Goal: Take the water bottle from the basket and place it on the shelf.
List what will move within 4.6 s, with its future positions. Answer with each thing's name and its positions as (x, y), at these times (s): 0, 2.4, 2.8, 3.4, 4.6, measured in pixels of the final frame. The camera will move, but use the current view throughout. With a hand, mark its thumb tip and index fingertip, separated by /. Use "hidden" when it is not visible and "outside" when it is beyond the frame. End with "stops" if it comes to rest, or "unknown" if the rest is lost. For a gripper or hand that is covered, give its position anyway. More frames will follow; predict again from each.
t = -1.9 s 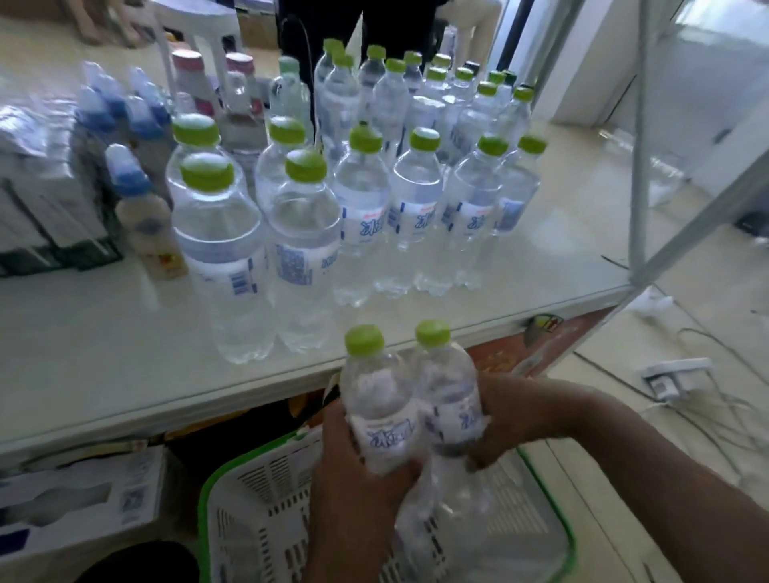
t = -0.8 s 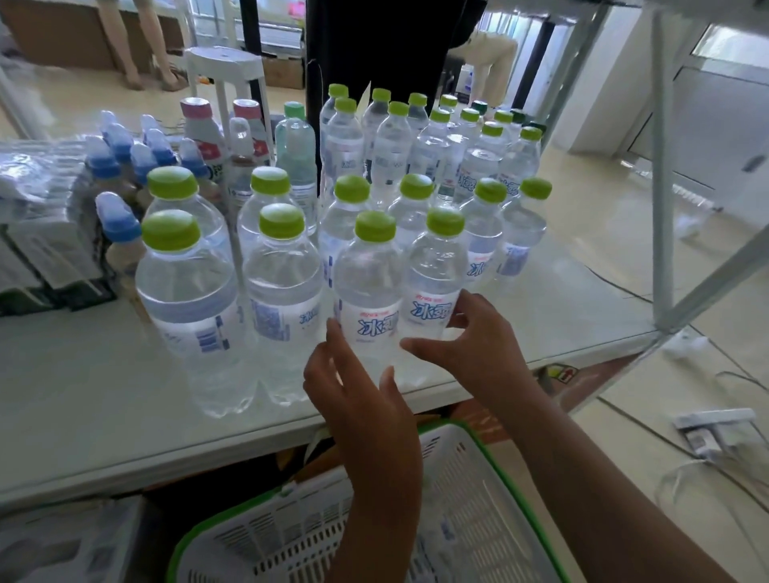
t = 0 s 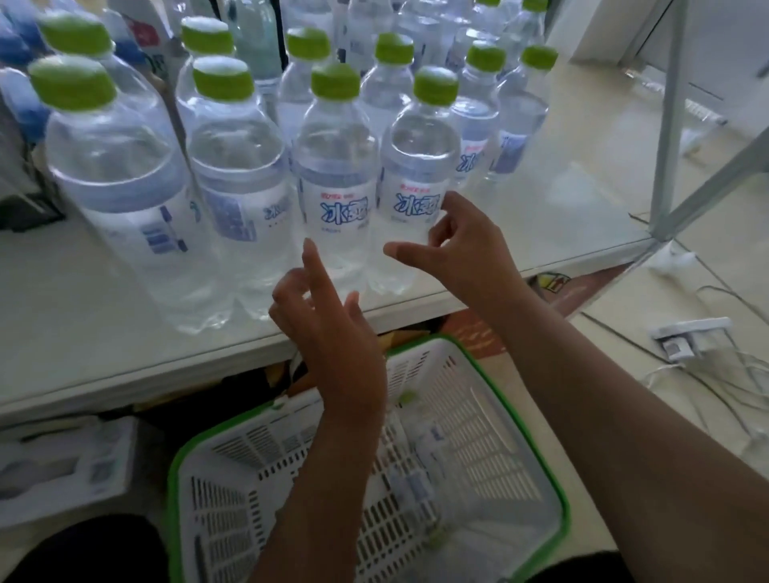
clear water bottle with green cap: (415, 493) hidden (495, 272) (502, 197) (478, 195)
clear water bottle with green cap: (433, 447) hidden (565, 255) (591, 164) (546, 174)

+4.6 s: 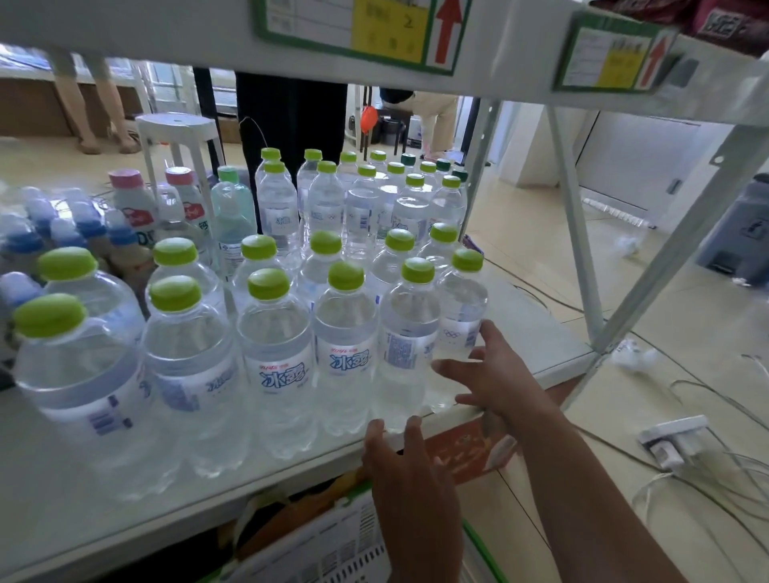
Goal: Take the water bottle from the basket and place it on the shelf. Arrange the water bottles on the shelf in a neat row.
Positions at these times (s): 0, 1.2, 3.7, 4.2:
left hand: (447, 481)/(426, 430) (441, 435)/(425, 402) (100, 277)/(73, 237) (88, 283)/(96, 240)
right hand: (433, 359)/(457, 321) (430, 358)/(449, 332) (373, 243)/(375, 212) (284, 242)/(288, 233)

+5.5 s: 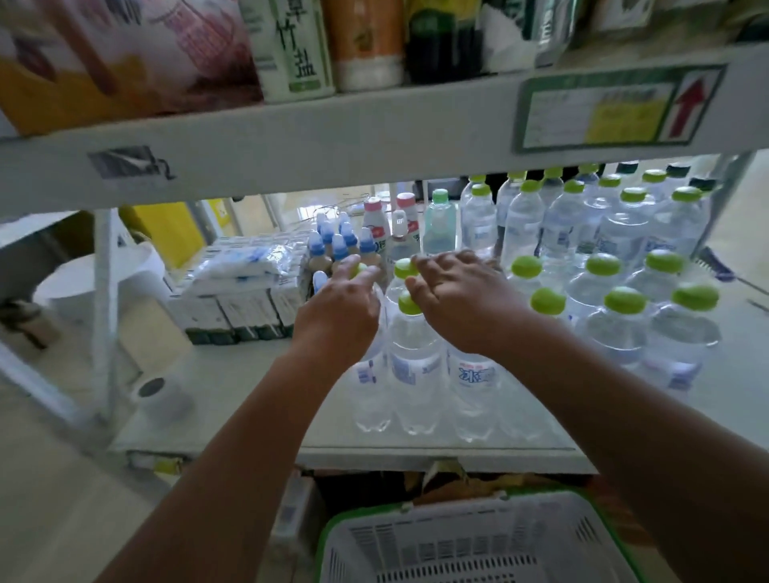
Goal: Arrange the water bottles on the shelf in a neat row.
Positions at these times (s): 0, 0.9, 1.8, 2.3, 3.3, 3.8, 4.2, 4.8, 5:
left hand: (368, 287)/(374, 265) (407, 253)/(402, 251) (435, 342)/(416, 279) (430, 351)/(412, 286) (425, 354)/(408, 289) (433, 352)/(411, 289) (393, 335)/(344, 278) (379, 330)/(363, 306) (386, 330)/(356, 300)
right hand: (402, 273)/(413, 260) (416, 280)/(417, 248) (449, 342)/(455, 270) (516, 341)/(533, 279) (599, 354)/(614, 257) (669, 358)/(672, 280) (646, 369)/(689, 276) (388, 333)/(399, 273) (388, 333)/(405, 277)

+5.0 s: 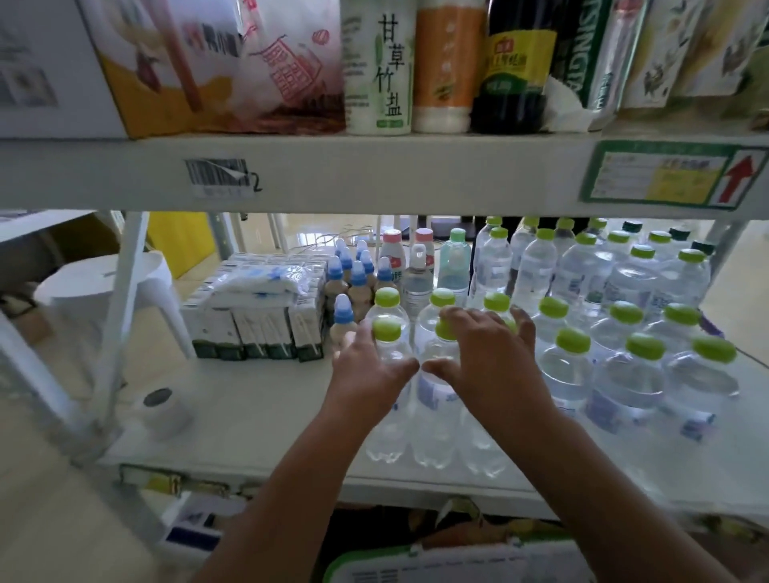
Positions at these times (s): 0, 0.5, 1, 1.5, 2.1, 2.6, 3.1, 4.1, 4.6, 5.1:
left hand: (417, 357)/(384, 325) (411, 356)/(374, 326) (410, 357)/(369, 328) (411, 357)/(366, 328) (416, 359)/(378, 337) (414, 362)/(380, 332) (415, 361)/(381, 341) stops
right hand: (420, 360)/(438, 306) (426, 345)/(449, 289) (485, 348)/(481, 308) (534, 357)/(534, 310) (580, 355)/(589, 303) (599, 370)/(588, 328) (692, 382)/(671, 335) (668, 319)/(672, 305) (588, 309)/(618, 314) (584, 311)/(588, 308)

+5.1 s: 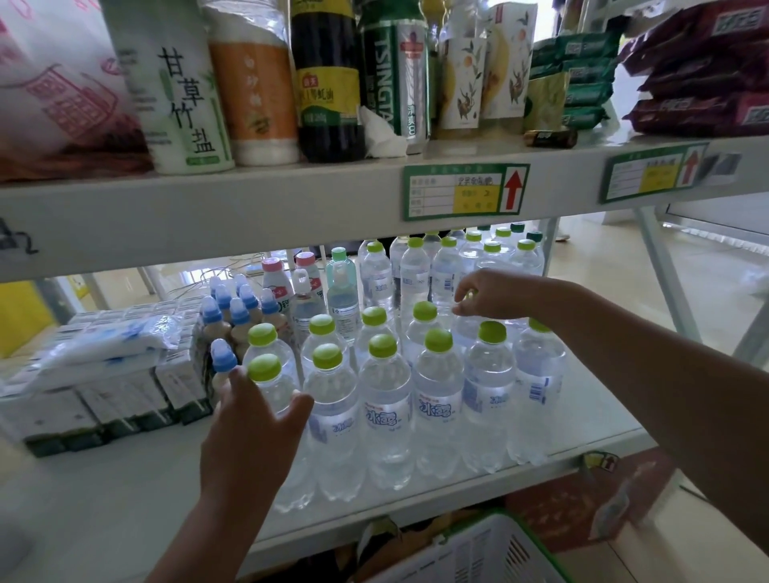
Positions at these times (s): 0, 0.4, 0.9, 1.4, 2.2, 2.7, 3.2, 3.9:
right hand: (450, 309)/(454, 305) (401, 313)/(418, 313) (350, 316)/(364, 318) (304, 323)/(315, 314) (255, 332)/(267, 333) (289, 315)/(295, 302) (287, 373)/(300, 345) (374, 349)/(367, 335)

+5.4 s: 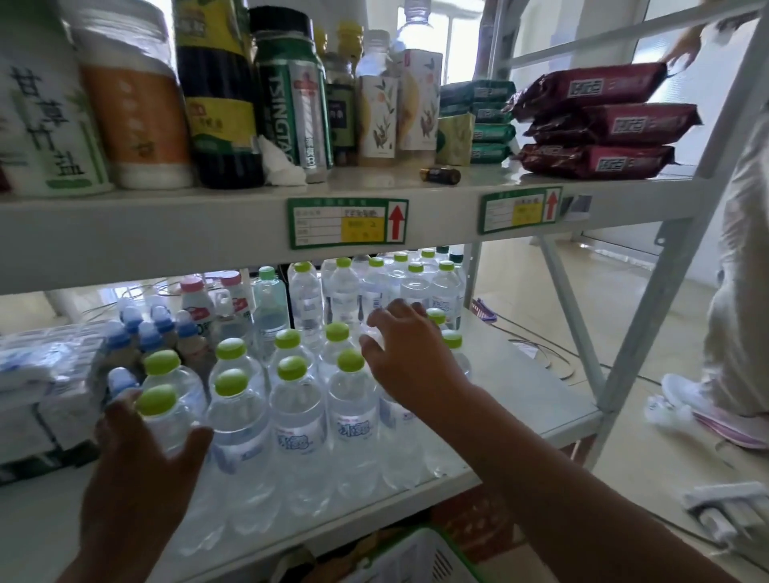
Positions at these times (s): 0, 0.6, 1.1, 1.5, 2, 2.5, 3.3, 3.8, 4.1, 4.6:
left hand: (211, 426)/(152, 394) (198, 420)/(144, 394) (196, 418)/(144, 397) (195, 411)/(137, 371) (197, 411)/(142, 375) (199, 414)/(146, 380) (195, 412)/(143, 378) (193, 415)/(145, 379) (196, 417)/(141, 383) (223, 395)/(201, 358)
right hand: (359, 329)/(367, 319) (374, 359)/(381, 333) (432, 353)/(437, 338) (386, 304)/(406, 304) (364, 323)/(391, 325) (352, 318)/(381, 322) (301, 328)/(317, 318) (331, 390)/(330, 355) (332, 391)/(326, 350) (258, 382)/(260, 364)

